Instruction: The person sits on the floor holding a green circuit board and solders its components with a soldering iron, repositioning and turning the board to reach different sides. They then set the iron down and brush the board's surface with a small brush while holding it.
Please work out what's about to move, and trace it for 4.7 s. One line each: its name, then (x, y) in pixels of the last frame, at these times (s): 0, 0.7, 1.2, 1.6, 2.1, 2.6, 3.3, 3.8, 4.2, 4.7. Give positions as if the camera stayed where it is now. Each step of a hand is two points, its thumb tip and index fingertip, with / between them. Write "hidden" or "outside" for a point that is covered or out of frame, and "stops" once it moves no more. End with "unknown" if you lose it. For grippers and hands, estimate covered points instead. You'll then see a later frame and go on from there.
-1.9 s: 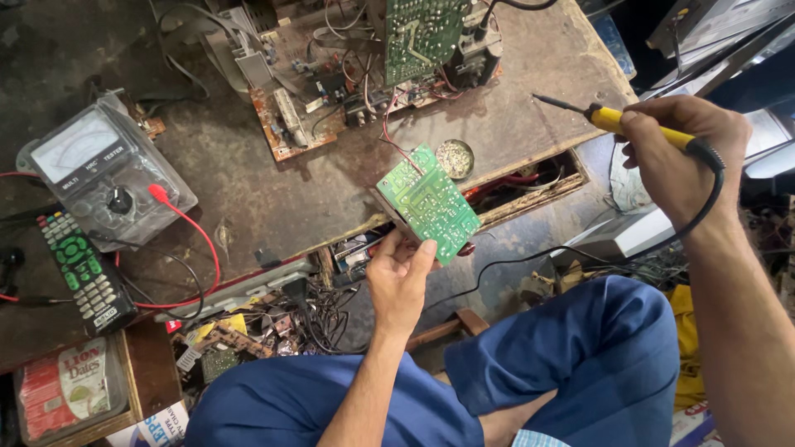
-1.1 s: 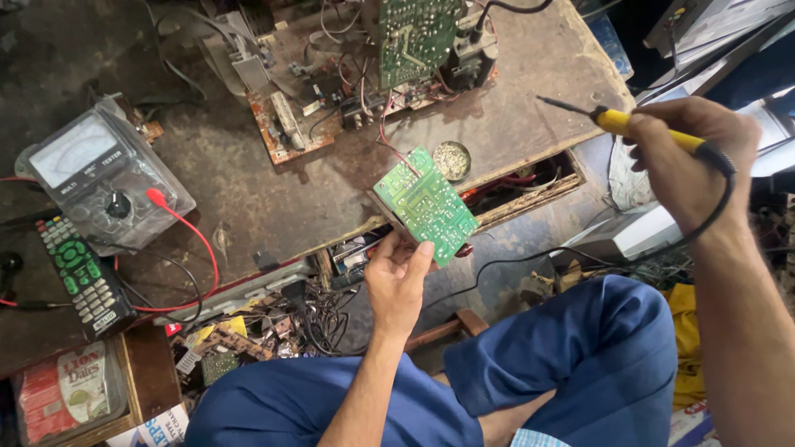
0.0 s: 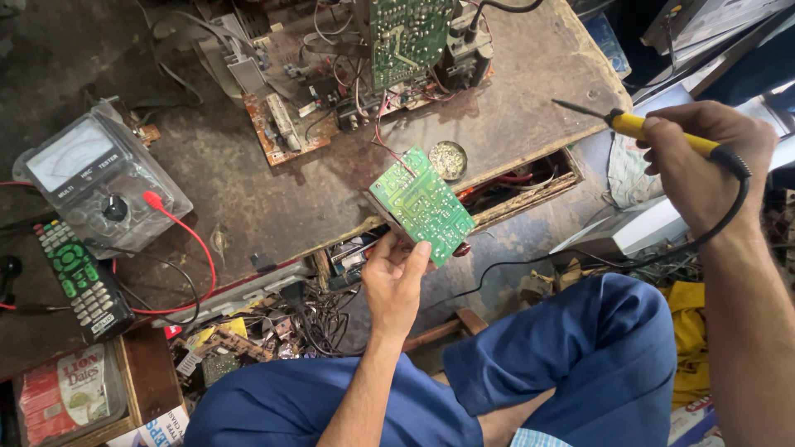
small green circuit board: (421, 207) (420, 207) (419, 206) (423, 205) (432, 197) stops
yellow-handled soldering iron: (636, 125) (648, 129) (636, 127) (644, 129) (540, 254) (526, 252) (525, 268) (509, 281) stops
left hand: (423, 246)/(419, 226) (421, 246)/(418, 228) (422, 246)/(418, 228) (426, 244)/(422, 228) (431, 237)/(431, 222) (433, 237)/(430, 218) stops
right hand: (657, 118)/(657, 113) (672, 122)/(670, 118) (657, 119)/(657, 114) (670, 135)/(663, 134) (583, 262)/(562, 257) (561, 257)/(541, 251) (561, 279)/(550, 269) (531, 304)/(538, 287) stops

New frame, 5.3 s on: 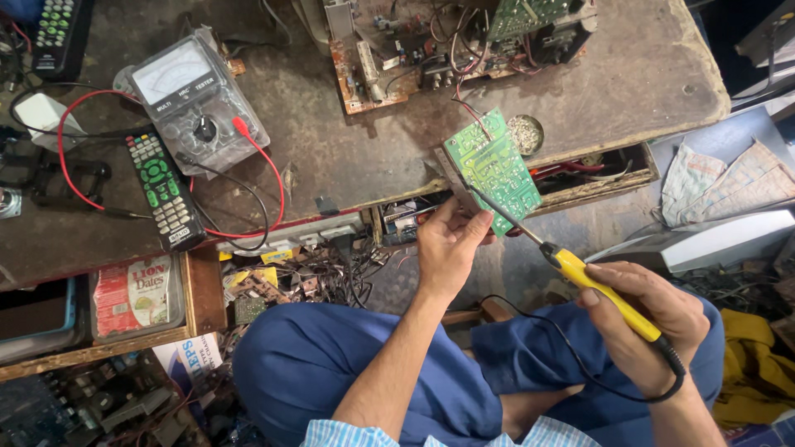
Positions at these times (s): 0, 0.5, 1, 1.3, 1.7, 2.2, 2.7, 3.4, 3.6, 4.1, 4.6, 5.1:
small green circuit board: (492, 173) (490, 170) (476, 193) (485, 203) (486, 203) (489, 204) (490, 204) (490, 201) (491, 201) (487, 210) stops
yellow-handled soldering iron: (566, 263) (620, 250) (628, 171) (642, 175) (578, 264) (564, 266) (555, 269) (548, 276) (549, 276) (579, 282) (560, 295) (550, 293)
left hand: (487, 212)/(484, 193) (486, 211)/(482, 193) (449, 215)/(459, 207) (452, 217)/(464, 208) (454, 218)/(463, 207) (455, 219)/(463, 206) (457, 218)/(465, 204) (459, 218)/(469, 203) (459, 218)/(467, 206) (471, 222)/(468, 201) (466, 224)/(464, 201) (465, 230)/(460, 207)
right hand: (590, 288)/(595, 267) (640, 267)/(643, 256) (655, 165)/(649, 158) (674, 191)/(662, 181) (616, 285)/(605, 271) (599, 283)/(586, 268) (590, 290)/(577, 277) (579, 295)/(568, 283) (579, 297)/(568, 284) (603, 309)/(605, 296) (581, 319)/(584, 305) (570, 314)/(574, 302)

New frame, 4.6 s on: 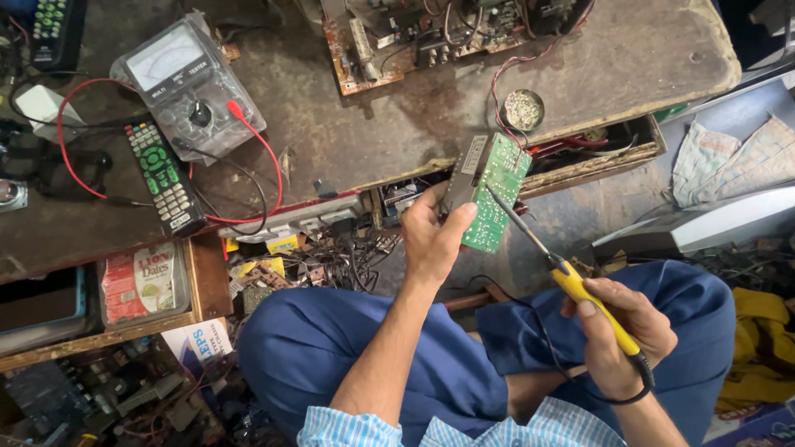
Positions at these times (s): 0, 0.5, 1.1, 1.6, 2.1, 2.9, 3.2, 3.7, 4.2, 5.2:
small green circuit board: (493, 192) (488, 194) (476, 202) stops
yellow-handled soldering iron: (565, 276) (555, 275) (541, 284) (549, 286) (546, 286) (551, 288) (544, 290) stops
left hand: (469, 207)/(467, 184) (468, 213)/(463, 191) (459, 231)/(455, 209) stops
right hand: (587, 300)/(590, 285) (576, 295)/(580, 283) (559, 308)/(564, 291) (569, 311)/(572, 293) (561, 311)/(571, 295) (562, 313)/(574, 297) (557, 312)/(568, 297) (556, 314)/(568, 299) (558, 312)/(566, 293) (550, 317)/(562, 300)

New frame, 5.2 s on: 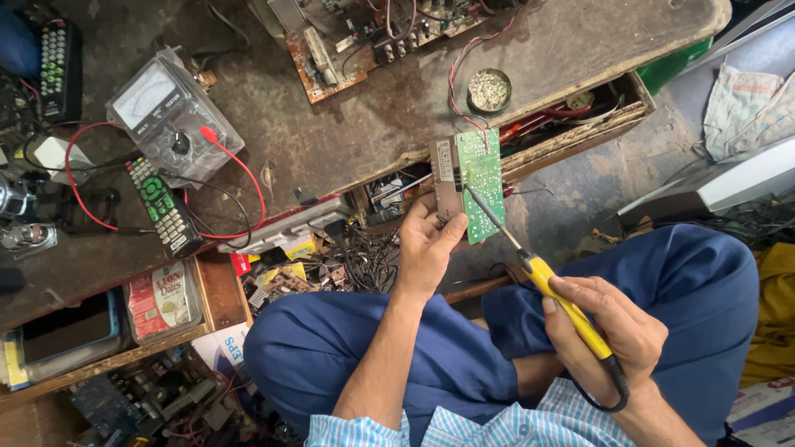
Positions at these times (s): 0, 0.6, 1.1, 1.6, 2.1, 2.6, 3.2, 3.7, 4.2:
small green circuit board: (476, 186) (481, 183) (493, 177) stops
yellow-handled soldering iron: (538, 272) (545, 269) (640, 236) (592, 235) (585, 237) (582, 239) (584, 233) (582, 225) (579, 227)
left hand: (462, 216)/(455, 194) (483, 217)/(459, 179) (476, 212)/(476, 177) (477, 211)/(480, 178) (479, 210)/(483, 175) (480, 212)/(479, 178) stops
right hand: (551, 297)/(561, 278) (558, 294)/(565, 278) (687, 262)/(671, 249) (637, 251)/(620, 234) (623, 248)/(605, 236) (621, 253)/(603, 239) (624, 251)/(610, 233) (621, 234)/(603, 222) (617, 241)/(602, 227)

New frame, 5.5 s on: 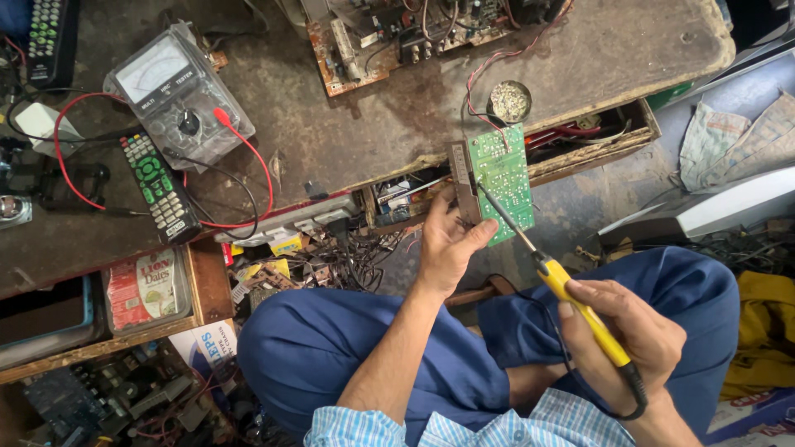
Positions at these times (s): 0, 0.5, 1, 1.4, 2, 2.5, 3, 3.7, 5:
small green circuit board: (498, 185) (498, 185) (496, 187) (503, 195) (503, 194) (509, 199) (507, 199) (510, 198) (477, 214)
yellow-handled soldering iron: (554, 277) (556, 278) (588, 272) (587, 261) (578, 257) (615, 250) (587, 257) (587, 250) (670, 240)
left hand: (492, 224)/(472, 183) (492, 224)/(472, 184) (486, 221)/(475, 179) (476, 222)/(481, 178) (475, 222)/(481, 182) (478, 225)/(487, 185) (478, 226)/(488, 187) (481, 229)/(492, 192) (449, 206)/(462, 178)
right hand: (570, 301)/(580, 283) (568, 304)/(580, 287) (610, 294)/(615, 280) (628, 282)/(617, 270) (613, 272)/(600, 258) (656, 272)/(638, 264) (624, 275)/(610, 264) (624, 262)/(607, 252) (675, 262)/(693, 239)

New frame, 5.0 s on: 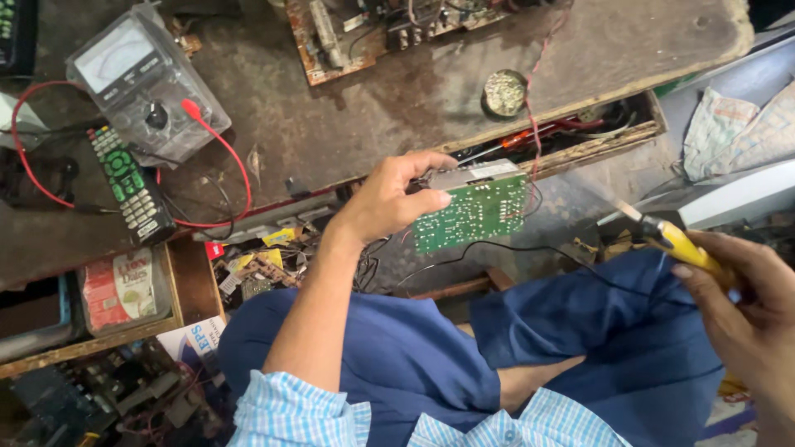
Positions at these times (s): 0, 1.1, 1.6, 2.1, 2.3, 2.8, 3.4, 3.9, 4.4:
yellow-handled soldering iron: (671, 238) (623, 215) (624, 211) (623, 214) (634, 220) (628, 211) (621, 209) (647, 211) (616, 177)
left hand: (442, 201)/(456, 171) (454, 189)/(460, 163) (453, 187)/(461, 160) (454, 189)/(460, 159) (452, 190)/(458, 161) (453, 190)/(460, 159) (453, 187)/(459, 157) (451, 178)/(455, 156) (453, 179)/(456, 150)
right hand: (675, 261)/(696, 238) (647, 236)/(660, 214) (647, 230)/(653, 202) (644, 231)/(650, 208) (652, 236)/(660, 211) (650, 228)/(658, 206) (642, 229)/(647, 205) (661, 228)/(674, 207) (625, 199)/(649, 169)

